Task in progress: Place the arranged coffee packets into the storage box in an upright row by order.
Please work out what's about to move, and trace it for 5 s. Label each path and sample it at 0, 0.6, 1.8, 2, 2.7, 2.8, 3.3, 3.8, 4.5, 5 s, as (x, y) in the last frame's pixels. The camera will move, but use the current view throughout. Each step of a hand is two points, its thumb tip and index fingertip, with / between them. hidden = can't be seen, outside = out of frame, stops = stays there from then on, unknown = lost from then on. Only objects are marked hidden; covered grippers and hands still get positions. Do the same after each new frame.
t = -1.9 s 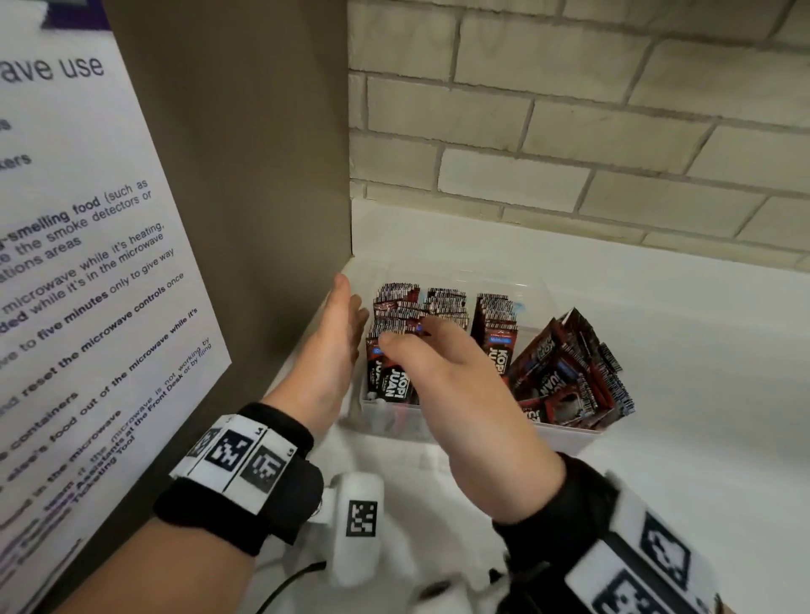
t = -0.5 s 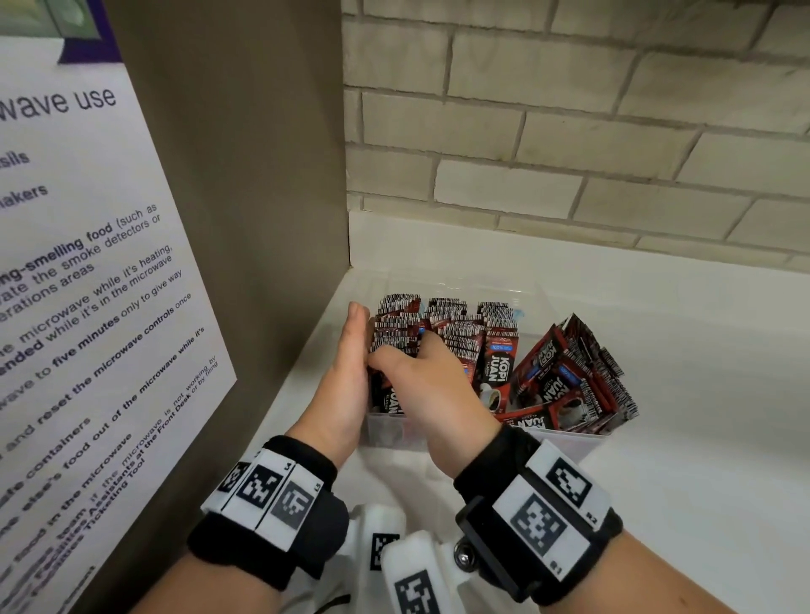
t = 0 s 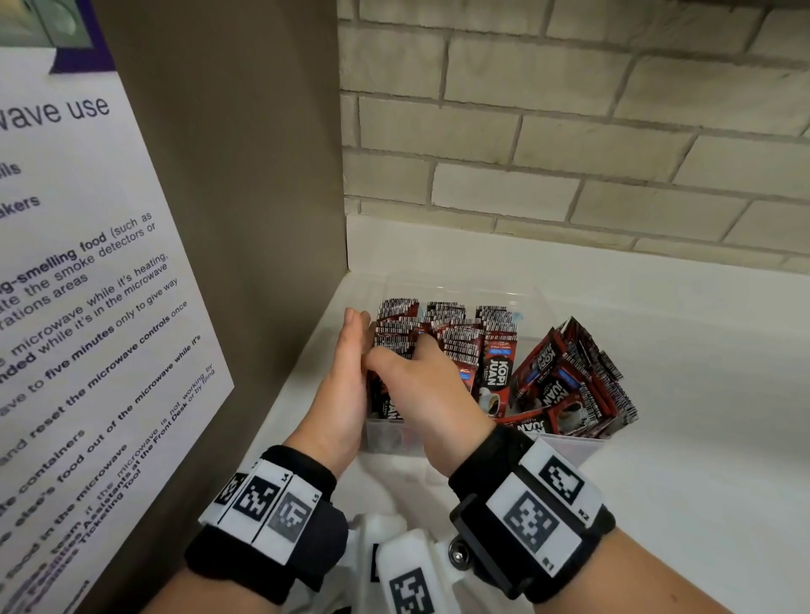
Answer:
left hand: (357, 308)/(384, 306) (355, 311)/(393, 313) (352, 301)/(386, 301) (346, 298)/(382, 299) (444, 279)/(472, 287) (476, 306)/(479, 299) (449, 299)/(446, 293) (448, 268)/(443, 290) (462, 276)/(447, 299) (452, 268)/(448, 289)
right hand: (365, 345)/(386, 339) (359, 341)/(374, 343) (362, 287)/(369, 315) (362, 287)/(373, 311) (527, 295)/(496, 325) (506, 306)/(478, 342) (477, 311)/(453, 345) (486, 309)/(460, 347) (473, 307)/(459, 340) (470, 305)/(457, 346)

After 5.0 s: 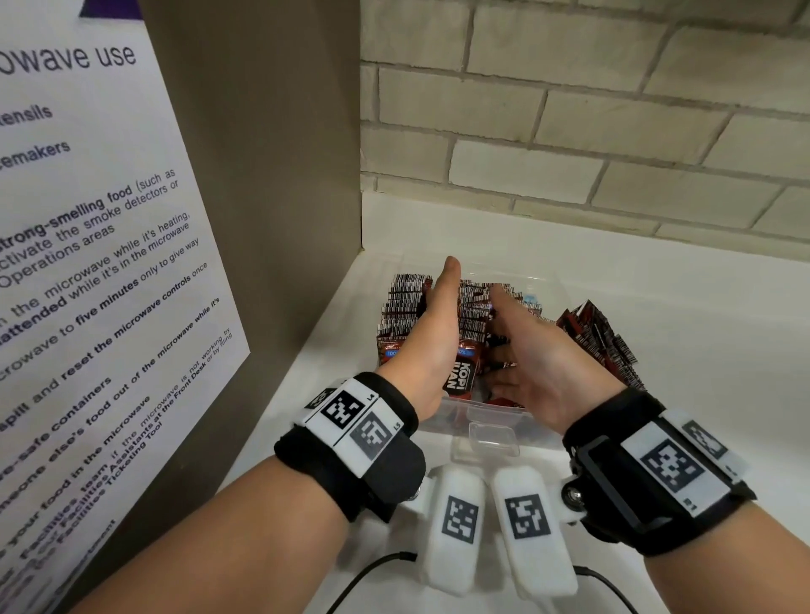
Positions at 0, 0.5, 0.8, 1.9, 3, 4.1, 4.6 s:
left hand: (470, 242)/(463, 267) (458, 251)/(456, 270) (465, 250)/(456, 270) (455, 256)/(468, 289) (448, 248)/(458, 283) (430, 185)/(475, 191) (471, 237)/(515, 253)
right hand: (485, 282)/(470, 324) (492, 288)/(472, 327) (486, 292)/(456, 325) (460, 270)/(446, 288) (465, 274)/(437, 288) (527, 360)/(505, 354) (527, 386)/(504, 373)

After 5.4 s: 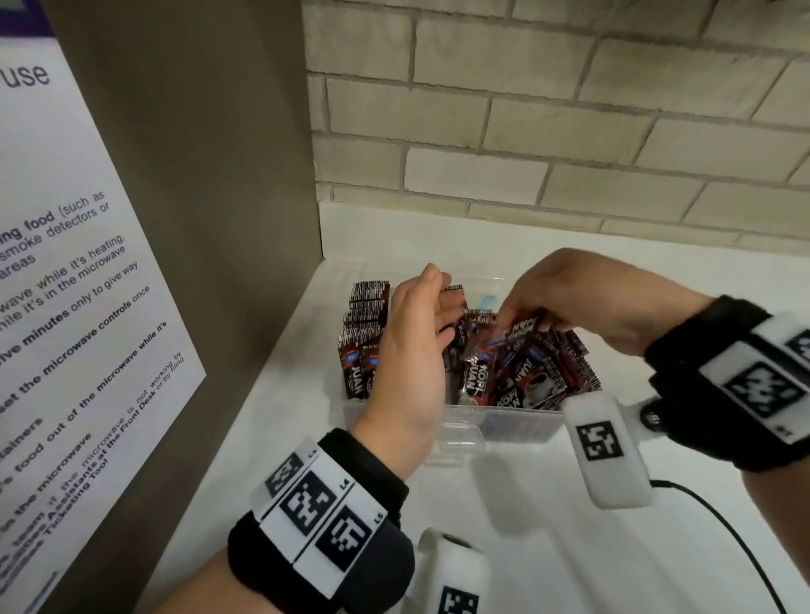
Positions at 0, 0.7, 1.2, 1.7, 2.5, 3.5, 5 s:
Kopi Juan coffee packet: (478, 367) (503, 328) (487, 335) (486, 331) (487, 329) hidden hidden
left hand: (438, 269)/(465, 276) (458, 270)/(521, 316) (475, 244)/(501, 296) (470, 263)/(486, 299) (468, 268)/(459, 303) (467, 267)/(469, 301) (466, 267)/(447, 298)
right hand: (506, 311)/(499, 330) (504, 319)/(504, 321) (493, 350)/(493, 345) (476, 353)/(492, 334) (478, 354)/(478, 362) (480, 357)/(480, 334) (457, 337)/(474, 305)

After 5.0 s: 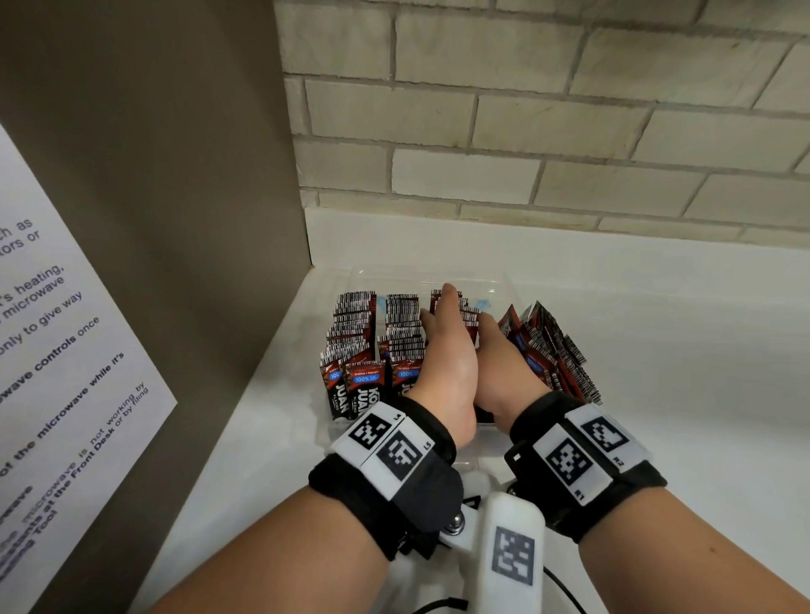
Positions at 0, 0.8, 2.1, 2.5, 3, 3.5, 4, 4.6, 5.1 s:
bunch of red and black coffee packets: (549, 353) (549, 353) (549, 353) (546, 364) (548, 360) (545, 359) (548, 355) (561, 342) (480, 341)
left hand: (454, 276)/(437, 307) (454, 278)/(465, 307) (470, 249)/(467, 233) (585, 434)/(530, 367) (588, 428)/(539, 362) (571, 417)/(542, 365) (577, 395)/(542, 367) (557, 336)/(549, 322) (482, 313)/(458, 281)
right hand: (448, 349)/(466, 313) (467, 363)/(469, 301) (607, 332)/(604, 298) (565, 371)/(582, 356) (565, 367)/(579, 356) (568, 310)/(579, 308) (574, 299)/(581, 295) (592, 341)/(594, 295) (440, 407)/(465, 365)

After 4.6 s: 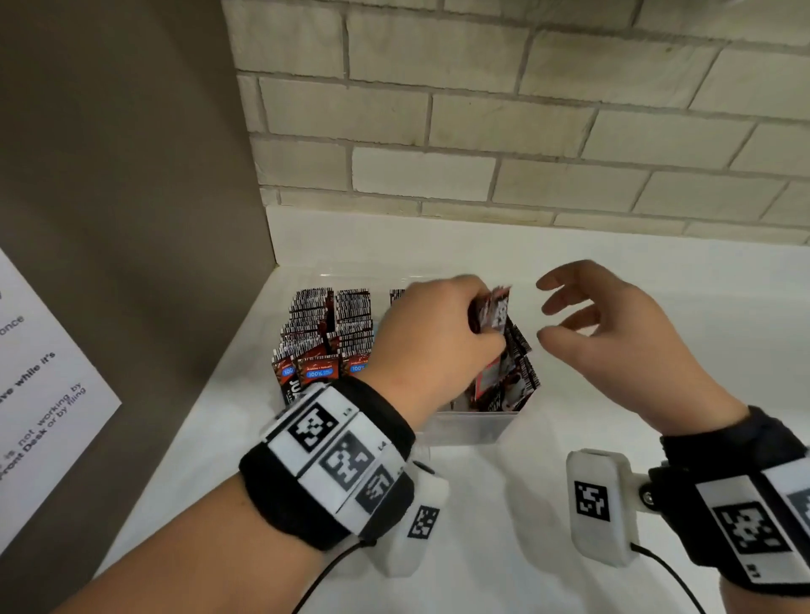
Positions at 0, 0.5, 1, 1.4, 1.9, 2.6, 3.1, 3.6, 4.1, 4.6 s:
bunch of red and black coffee packets: (489, 329) (402, 328) (297, 363) (324, 376) (307, 389) (304, 406) (300, 381) (322, 339) (313, 322) (305, 343)
Kopi Juan coffee packet: hidden hidden hidden hidden hidden hidden hidden hidden (387, 322) (380, 341)
left hand: (499, 326)/(493, 312) (420, 304)/(399, 274) (357, 322)/(326, 279) (383, 343)/(360, 317) (370, 358)/(346, 317) (352, 359)/(324, 295) (350, 340)/(328, 294) (377, 324)/(370, 279) (385, 312)/(352, 267) (384, 323)/(344, 252)
right hand: (529, 329)/(533, 285) (385, 397)/(408, 355) (386, 383)/(390, 318) (442, 317)/(416, 276) (445, 316)/(441, 319) (423, 335)/(416, 315) (322, 457)/(383, 381) (339, 424)/(377, 374) (380, 346)/(393, 350) (383, 369)/(390, 337)

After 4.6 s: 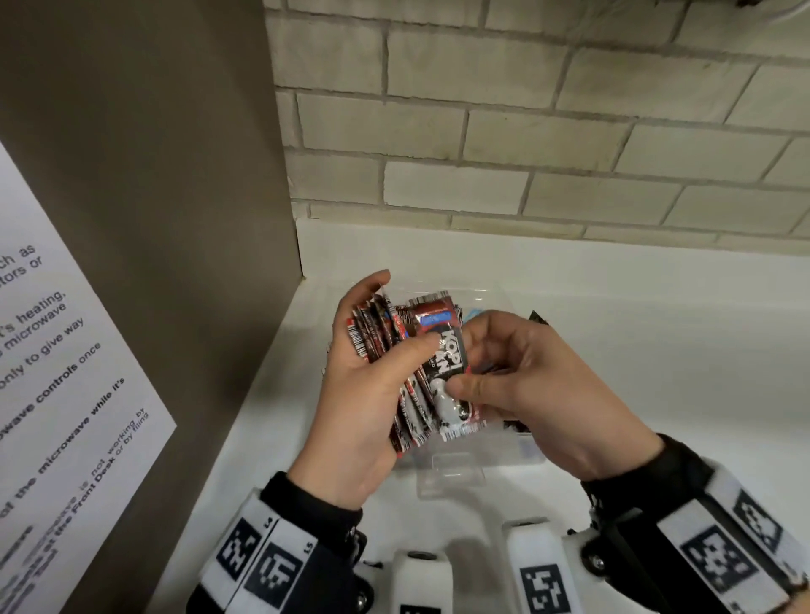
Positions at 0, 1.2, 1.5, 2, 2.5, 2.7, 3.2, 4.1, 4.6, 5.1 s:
bunch of red and black coffee packets: (399, 373) (331, 330) (331, 332) (325, 331) (334, 335) (348, 348) (393, 375) (373, 350) (341, 344) (316, 334)
Kopi Juan coffee packet: (443, 363) (451, 386) (445, 382) (449, 378) (448, 382) stops
Kopi Juan coffee packet: hidden hidden hidden hidden hidden hidden (431, 315) (454, 341) (474, 334) (448, 388)
left hand: (446, 344)/(403, 272) (326, 275)/(309, 258) (325, 276)/(309, 256) (324, 273)/(328, 274) (329, 278)/(338, 274) (344, 277)/(350, 284) (424, 330)/(446, 313) (439, 346)/(424, 307) (366, 281)/(362, 283) (314, 271)/(310, 277)
right hand: (443, 391)/(451, 358) (463, 402)/(467, 386) (447, 417)/(464, 383) (441, 410)/(455, 390) (445, 411)/(466, 393) (462, 361)/(480, 348) (423, 358)/(440, 329) (458, 341)/(473, 303) (479, 354)/(494, 346) (473, 392)/(477, 394)

